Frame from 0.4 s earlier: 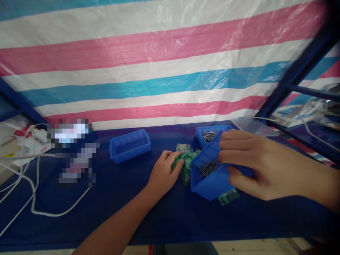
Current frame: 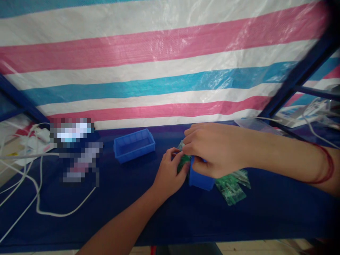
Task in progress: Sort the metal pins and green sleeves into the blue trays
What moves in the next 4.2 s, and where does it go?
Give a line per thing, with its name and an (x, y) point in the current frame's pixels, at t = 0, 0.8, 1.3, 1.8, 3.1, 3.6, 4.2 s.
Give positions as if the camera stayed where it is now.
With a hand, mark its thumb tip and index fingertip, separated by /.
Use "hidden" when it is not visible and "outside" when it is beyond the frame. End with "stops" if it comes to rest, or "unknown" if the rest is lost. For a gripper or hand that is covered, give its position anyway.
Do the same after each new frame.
small blue plastic tray: (202, 176) (189, 134) (185, 118) (180, 130) (188, 139) stops
small blue plastic tray: (134, 145) (134, 145) (134, 145) (134, 145) (148, 137) stops
left hand: (187, 164)/(188, 153) (193, 167)/(188, 150) (203, 164)/(198, 151) (195, 161)/(196, 145) (169, 148)/(167, 140) (174, 147)/(171, 143) (175, 148)/(173, 144)

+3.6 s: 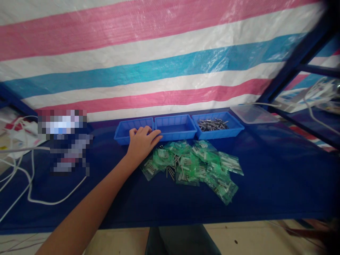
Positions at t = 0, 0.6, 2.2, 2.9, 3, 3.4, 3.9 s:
larger blue plastic tray: (217, 125) (217, 124) (233, 123) (194, 128) (184, 131) (176, 136) (179, 139)
large bunch of metal pins: (212, 125) (211, 124) (231, 123) (190, 131) (181, 134) (173, 141) (173, 147)
left hand: (161, 137)/(159, 133) (161, 138)/(160, 134) (173, 152)/(174, 135) (190, 176)/(174, 137) (190, 173)/(178, 138) (191, 176)/(182, 142) (193, 177)/(182, 144)

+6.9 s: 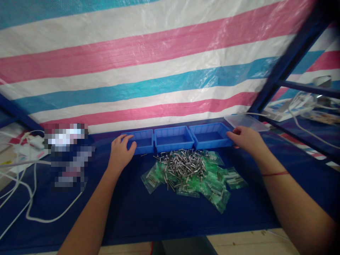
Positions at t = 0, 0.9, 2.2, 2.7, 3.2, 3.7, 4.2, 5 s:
small green plastic sleeve: (151, 181) hidden (148, 179) (140, 174) (133, 159) (173, 147) (176, 147) (140, 144)
left hand: (134, 142)/(133, 136) (178, 174)/(176, 153) (148, 187)/(148, 174) (134, 179)/(137, 175) (124, 157)/(127, 157) (171, 149)/(171, 147) (173, 158)/(173, 144) (141, 139)/(137, 135)
right hand: (231, 133)/(232, 138) (196, 147)/(198, 141) (158, 187)/(150, 179) (171, 204)/(170, 204) (161, 183)/(157, 179) (175, 153)/(176, 153) (181, 147)/(179, 150) (165, 184)/(158, 172)

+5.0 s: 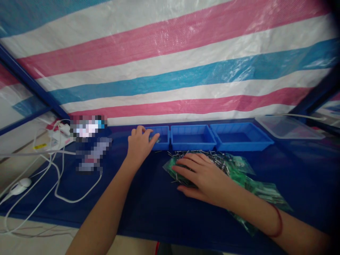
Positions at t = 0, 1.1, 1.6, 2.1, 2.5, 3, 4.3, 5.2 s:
small green plastic sleeve: (172, 167) (180, 149) (185, 151) (194, 148) (182, 143) (192, 151) hidden (151, 139)
small green plastic sleeve: hidden (172, 169) hidden hidden hidden hidden (167, 166) (188, 143)
left hand: (157, 134)/(152, 130) (175, 148)/(172, 148) (184, 149)/(184, 141) (184, 144)/(189, 147) (185, 149)/(184, 150) (195, 164)/(198, 150) (171, 138)/(173, 134) (182, 147)/(180, 147)
right hand: (181, 185)/(174, 170) (196, 151)/(190, 153) (192, 168)/(195, 148) (201, 159)/(198, 158) (202, 150)/(199, 144) (199, 150)/(200, 146) (172, 172)/(173, 172) (199, 140)/(199, 144)

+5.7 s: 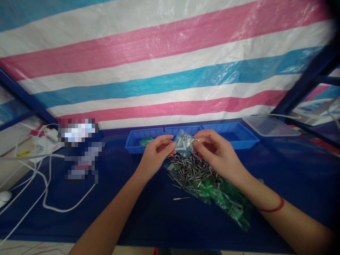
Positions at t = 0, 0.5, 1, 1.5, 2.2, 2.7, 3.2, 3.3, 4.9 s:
small green plastic sleeve: (184, 142) (150, 131) (152, 142) hidden hidden hidden hidden hidden hidden
small green plastic sleeve: hidden (170, 170) hidden hidden (179, 153) (179, 144) (179, 144) (179, 144) (148, 143)
left hand: (176, 146)/(175, 139) (143, 133)/(143, 127) (155, 138)/(158, 136) (164, 143)/(167, 142) (180, 154)/(180, 148) (172, 146)/(175, 144) (170, 143)/(172, 141) (170, 143)/(172, 142) (151, 136)/(153, 133)
right hand: (194, 145)/(194, 140) (175, 177)/(174, 175) (171, 177)/(164, 173) (170, 172)/(164, 173) (184, 147)/(180, 145) (186, 148)/(184, 146) (187, 148)/(187, 149) (187, 148)/(188, 149) (189, 169)/(185, 173)

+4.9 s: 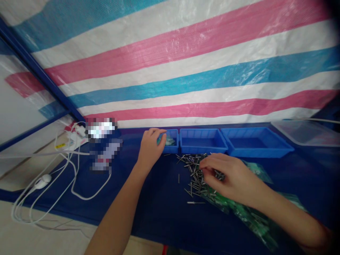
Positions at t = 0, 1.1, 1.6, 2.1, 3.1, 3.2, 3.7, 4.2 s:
small green plastic sleeve: hidden hidden hidden (222, 159) (201, 153) (201, 153) (177, 134) (167, 139)
left hand: (166, 136)/(168, 133) (248, 228)/(240, 180) (238, 222)/(232, 186) (208, 165)/(208, 154) (188, 148)/(192, 150) (188, 149)/(192, 150) (167, 138)/(168, 132) (167, 142)/(163, 131)

